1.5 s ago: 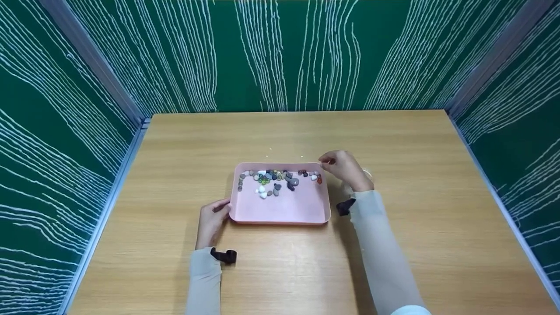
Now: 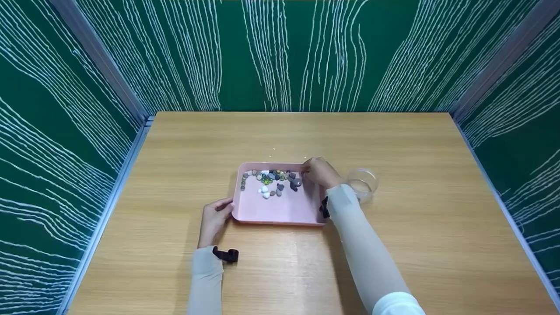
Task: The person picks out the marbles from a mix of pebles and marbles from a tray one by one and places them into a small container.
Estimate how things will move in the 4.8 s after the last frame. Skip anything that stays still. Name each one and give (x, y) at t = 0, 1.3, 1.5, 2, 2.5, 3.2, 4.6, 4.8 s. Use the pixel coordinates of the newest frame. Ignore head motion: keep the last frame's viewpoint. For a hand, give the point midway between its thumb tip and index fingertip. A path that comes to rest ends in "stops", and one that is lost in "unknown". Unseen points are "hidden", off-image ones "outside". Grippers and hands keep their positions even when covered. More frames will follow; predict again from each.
dark glass marble: hidden (303, 177) (303, 178) (304, 178) (305, 175) (311, 171) (342, 167) (347, 169)
right hand: (315, 171) (314, 179) (314, 179) (316, 179) (317, 176) (322, 170) (353, 167) (358, 168)

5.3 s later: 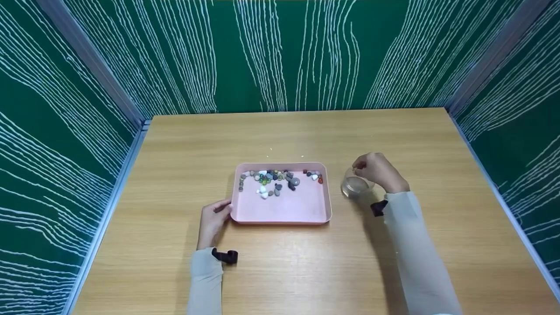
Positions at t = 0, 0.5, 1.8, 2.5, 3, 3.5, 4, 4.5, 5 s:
right hand: (365, 169) (372, 171) (372, 172) (368, 170) (361, 167) (349, 163) (337, 160) (322, 164) (305, 166)

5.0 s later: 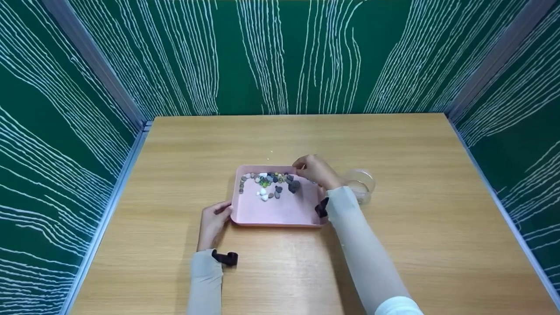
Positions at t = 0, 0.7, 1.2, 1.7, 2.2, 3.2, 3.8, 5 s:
yellowish glass marble: (281, 179) hidden hidden hidden hidden (281, 180) (284, 177) (304, 172)
right hand: (305, 169) (293, 175) (290, 179) (291, 181) (288, 180) (291, 187) (293, 183) (314, 171)

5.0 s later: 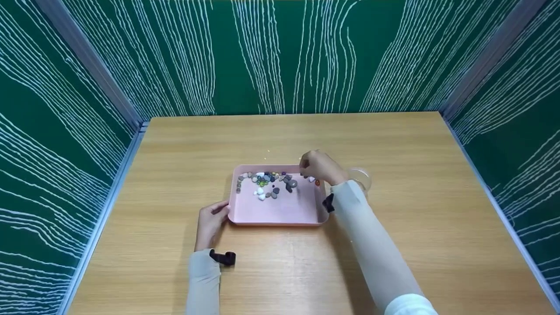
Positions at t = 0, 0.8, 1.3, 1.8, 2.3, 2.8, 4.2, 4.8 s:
yellowish glass marble: (301, 171) (321, 168) (334, 169) (345, 171) (349, 173) (350, 174) hidden hidden
right hand: (311, 170) (331, 168) (346, 169) (356, 171) (361, 173) (361, 174) (340, 166) (322, 164)

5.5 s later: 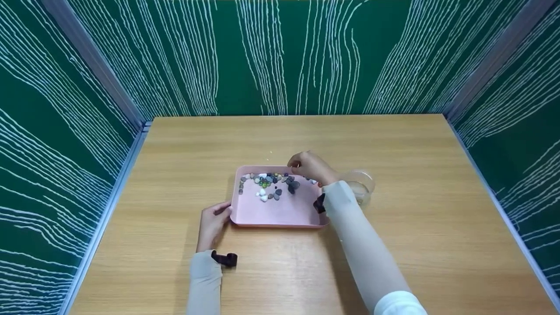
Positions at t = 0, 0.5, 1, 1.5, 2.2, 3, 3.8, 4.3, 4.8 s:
green glass marble: (269, 184) (269, 184) hidden hidden (268, 183) (269, 180) (282, 173) (295, 170) (307, 169)
right hand: (301, 168) (288, 171) (281, 175) (280, 180) (280, 184) (281, 185) (291, 174) (305, 170) (318, 170)

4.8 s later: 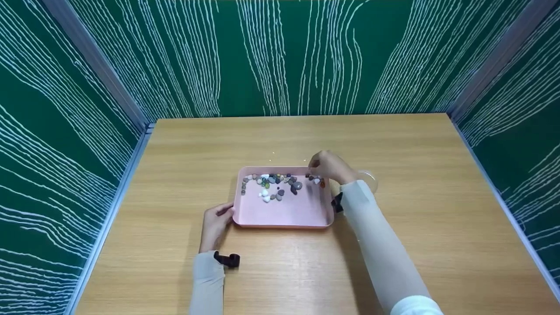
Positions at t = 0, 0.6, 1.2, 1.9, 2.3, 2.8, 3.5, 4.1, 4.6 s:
green glass marble: (310, 170) (332, 169) (351, 171) (358, 177) (357, 179) hidden hidden hidden hidden
right hand: (320, 170) (343, 168) (363, 171) (370, 178) (370, 179) (369, 176) (363, 172) (353, 167) (340, 164)

